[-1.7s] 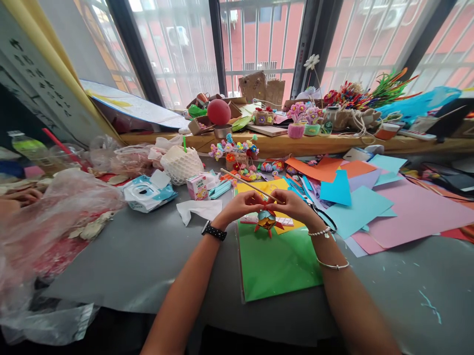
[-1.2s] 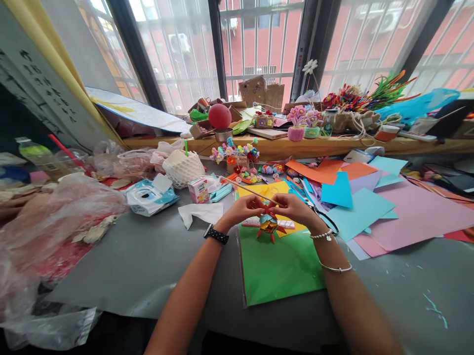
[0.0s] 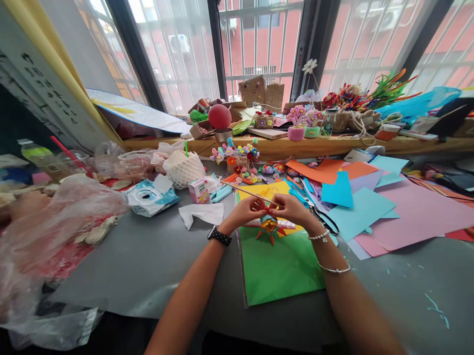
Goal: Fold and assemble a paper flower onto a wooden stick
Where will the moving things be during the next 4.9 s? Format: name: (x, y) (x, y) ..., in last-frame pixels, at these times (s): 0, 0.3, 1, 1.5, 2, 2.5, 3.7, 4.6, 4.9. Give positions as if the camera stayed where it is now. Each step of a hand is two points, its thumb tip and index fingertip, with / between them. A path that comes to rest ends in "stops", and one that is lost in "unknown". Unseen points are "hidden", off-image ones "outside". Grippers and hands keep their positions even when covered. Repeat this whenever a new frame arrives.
wooden stick: (250, 193) (249, 192) (247, 196) (259, 173) (259, 175) (257, 184) (258, 188) (272, 175) (265, 175)
multicolored folded paper flower: (269, 224) (269, 223) (269, 222) (268, 203) (269, 201) (270, 205) (269, 207) (265, 197) (265, 196)
left hand: (270, 213)/(265, 208) (268, 211)/(265, 208) (269, 212)/(266, 206) (266, 200)/(266, 193) (270, 209)/(268, 193) (271, 212)/(271, 197) (272, 212)/(272, 202) (267, 202)/(264, 189) (266, 201)/(263, 189)
right hand: (270, 211)/(274, 210) (269, 209)/(273, 209) (267, 209)/(267, 207) (273, 192)/(273, 194) (275, 194)/(273, 192) (274, 198)/(272, 198) (274, 202)/(272, 203) (281, 200)/(271, 192) (281, 204)/(268, 193)

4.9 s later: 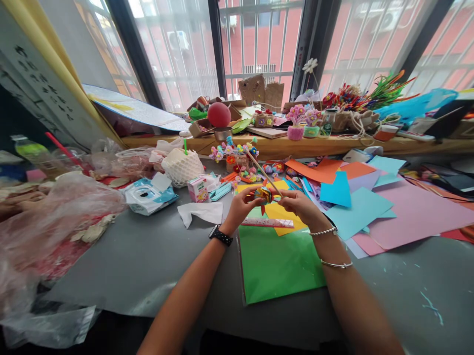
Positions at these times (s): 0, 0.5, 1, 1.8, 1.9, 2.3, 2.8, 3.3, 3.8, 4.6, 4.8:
wooden stick: (264, 174) (277, 163) (260, 170) (254, 187) (242, 200) (244, 201) (244, 201) (243, 198) (245, 198) (249, 203) (249, 204)
multicolored folded paper flower: (264, 195) (262, 191) (258, 184) (258, 195) (259, 192) (258, 196) (258, 199) (258, 201) (260, 197) (266, 197) (267, 196)
left hand: (265, 200)/(262, 188) (260, 191)/(256, 184) (253, 186)/(250, 180) (265, 204)/(260, 185) (265, 204)/(262, 186) (267, 208)/(264, 186) (265, 207)/(264, 197) (262, 198)/(263, 197) (266, 200)/(266, 190) (270, 208)/(270, 186) (270, 209)/(271, 186)
right hand: (280, 203)/(267, 192) (279, 191)/(274, 187) (271, 190)/(275, 197) (271, 193)/(270, 193) (267, 199)/(268, 201) (265, 203)/(265, 201) (264, 202)/(266, 204) (265, 201)/(266, 203) (264, 200)/(269, 203) (268, 207)/(279, 208) (269, 208)/(286, 212)

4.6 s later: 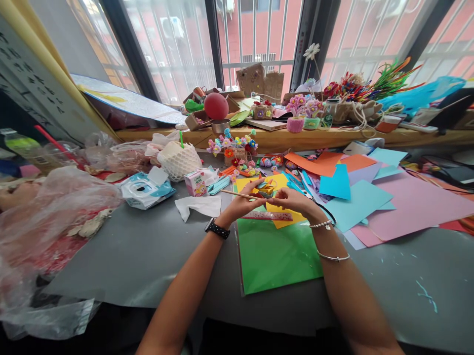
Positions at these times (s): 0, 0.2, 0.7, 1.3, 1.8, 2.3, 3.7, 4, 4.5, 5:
wooden stick: (247, 196) (247, 197) (247, 196) (240, 191) (242, 194) (240, 194) (251, 178) (248, 176) (237, 207) (237, 200)
multicolored folded paper flower: (264, 190) (265, 189) (262, 187) (259, 186) (260, 186) (259, 186) (257, 189) (257, 190) (255, 188) (255, 187)
left hand: (268, 202)/(268, 180) (268, 202)/(269, 180) (266, 200)/(262, 177) (263, 194)/(263, 186) (261, 189)/(262, 180) (262, 191)/(260, 176) (264, 196)/(262, 185) (265, 198)/(263, 186) (263, 195)/(261, 193) (263, 195)/(260, 183)
right hand: (266, 201)/(277, 201) (267, 201)/(284, 205) (265, 196)/(278, 190) (262, 189)/(271, 186) (261, 193)/(275, 192) (265, 187)/(275, 194) (261, 194)/(264, 190) (263, 192)/(265, 189) (264, 191)/(266, 195) (268, 188)/(267, 193)

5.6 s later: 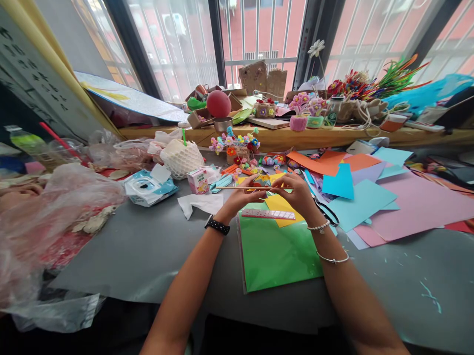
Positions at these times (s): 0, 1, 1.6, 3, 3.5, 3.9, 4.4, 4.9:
left hand: (267, 193)/(263, 174) (264, 187)/(260, 186) (263, 186)/(261, 178) (271, 197)/(264, 172) (269, 197)/(263, 173) (269, 196)/(262, 173) (270, 196)/(262, 170) (270, 195)/(261, 169)
right hand: (269, 189)/(272, 189) (268, 188)/(264, 188) (266, 188)/(264, 188) (266, 190)/(279, 192) (265, 190)/(280, 195) (265, 189)/(282, 193) (266, 187)/(282, 190) (266, 186)/(282, 188)

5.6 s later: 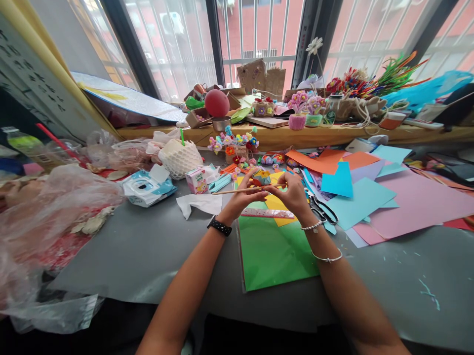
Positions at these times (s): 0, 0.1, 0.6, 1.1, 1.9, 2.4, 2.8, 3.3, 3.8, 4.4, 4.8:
wooden stick: (243, 190) (243, 190) (242, 191) (243, 190) (241, 190) (274, 170) (249, 179) (264, 167) (270, 163) (266, 167) (255, 176)
multicolored folded paper flower: (261, 179) (261, 179) (260, 180) (260, 180) (259, 180) (255, 182) (256, 185) (266, 193) (264, 197) stops
left hand: (268, 194)/(259, 167) (268, 194)/(260, 167) (268, 192)/(259, 169) (269, 195)/(258, 169) (268, 196)/(259, 173) (263, 184)/(258, 177) (260, 179)/(258, 194) (265, 188)/(261, 186) (268, 189)/(267, 189) (268, 191)/(267, 190) (265, 189)/(262, 190)
right hand: (265, 184)/(280, 187) (266, 184)/(281, 187) (266, 184)/(280, 187) (265, 185)/(279, 187) (265, 184)/(279, 189) (278, 175)/(291, 190) (264, 191)/(265, 186) (272, 181)/(273, 185) (269, 183)/(269, 188) (268, 183)/(269, 189) (264, 192)/(265, 189)

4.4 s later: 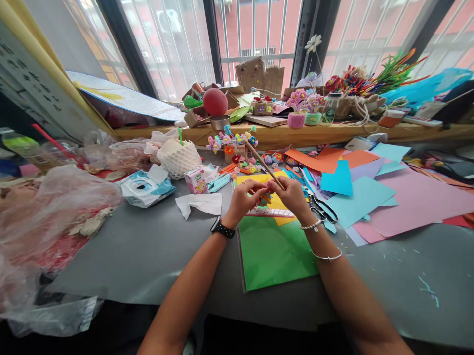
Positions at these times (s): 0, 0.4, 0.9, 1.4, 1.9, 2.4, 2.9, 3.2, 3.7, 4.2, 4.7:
wooden stick: (265, 166) (254, 175) (250, 185) (258, 165) (264, 169) (251, 172) (244, 178) (242, 179) (240, 186) (259, 159) (252, 164)
multicolored folded paper flower: (264, 196) (261, 197) (262, 200) (262, 206) (265, 208) (265, 210) (264, 209) (264, 205) (264, 207) (268, 188) (268, 189)
left hand: (267, 190)/(267, 189) (264, 188)/(261, 190) (263, 190)/(261, 189) (266, 193)/(264, 191) (266, 196)/(262, 193) (268, 197)/(262, 195) (265, 196)/(261, 196) (265, 196)/(262, 194) (266, 197)/(259, 196) (261, 183)/(259, 180) (266, 190)/(264, 182)
right hand: (267, 183)/(268, 188) (264, 191)/(264, 188) (265, 189)/(272, 191) (265, 191)/(271, 191) (268, 195)/(270, 195) (267, 195)/(271, 195) (268, 196)/(269, 197) (266, 193)/(270, 195) (267, 194)/(270, 195) (275, 179)/(279, 181) (274, 182)/(272, 180)

